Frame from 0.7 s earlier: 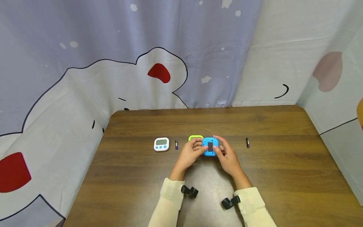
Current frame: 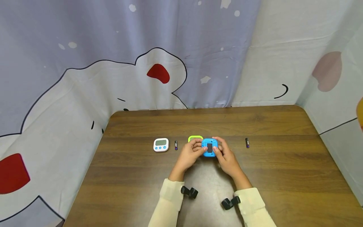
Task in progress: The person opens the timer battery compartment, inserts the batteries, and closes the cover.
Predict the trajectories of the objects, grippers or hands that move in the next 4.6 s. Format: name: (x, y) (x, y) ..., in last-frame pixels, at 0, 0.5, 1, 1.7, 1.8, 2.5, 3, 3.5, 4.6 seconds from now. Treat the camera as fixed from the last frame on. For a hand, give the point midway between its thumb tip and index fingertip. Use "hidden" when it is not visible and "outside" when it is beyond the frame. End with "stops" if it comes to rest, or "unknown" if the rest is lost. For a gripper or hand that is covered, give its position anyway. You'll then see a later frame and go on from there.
blue battery cover: (216, 146) (216, 146) (219, 146) (218, 147) (218, 147) (220, 145) (219, 146) (219, 146) (221, 154)
right hand: (211, 142) (212, 142) (214, 142) (213, 142) (213, 142) (217, 145) (218, 144) (217, 143) (221, 149)

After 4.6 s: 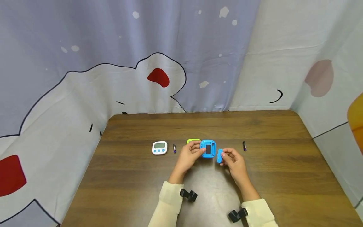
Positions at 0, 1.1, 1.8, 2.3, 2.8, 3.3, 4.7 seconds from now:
blue battery cover: (220, 156) (224, 167) stops
right hand: (219, 152) (223, 163) (223, 163) (226, 154) (239, 145) (245, 145) (245, 146)

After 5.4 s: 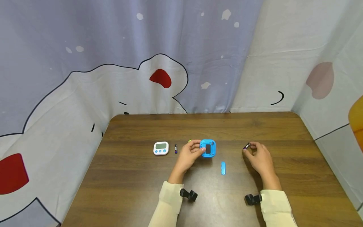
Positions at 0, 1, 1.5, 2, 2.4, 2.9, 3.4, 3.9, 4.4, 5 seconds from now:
small dark battery: (247, 146) (223, 144) (217, 145) (215, 147) (213, 149) stops
right hand: (245, 145) (221, 144) (215, 145) (213, 147) stops

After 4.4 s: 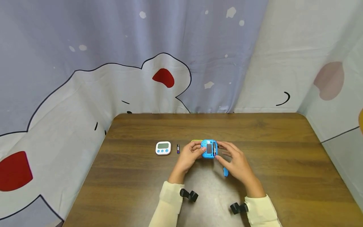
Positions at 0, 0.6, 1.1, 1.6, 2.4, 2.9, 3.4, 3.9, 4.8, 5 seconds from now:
right hand: (214, 149) (214, 149) (215, 150) (214, 149) (214, 148) (215, 149) (215, 150) (216, 150) (221, 161) (222, 165)

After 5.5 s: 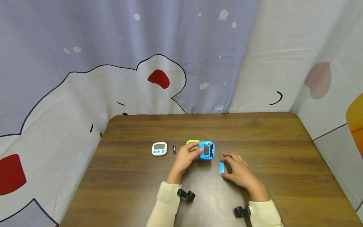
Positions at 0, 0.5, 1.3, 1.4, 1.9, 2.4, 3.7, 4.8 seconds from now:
blue battery cover: (222, 168) (222, 166) (221, 162) (221, 161) (222, 155) (218, 150) stops
right hand: (218, 166) (218, 164) (219, 157) (219, 157) (220, 151) (216, 147) stops

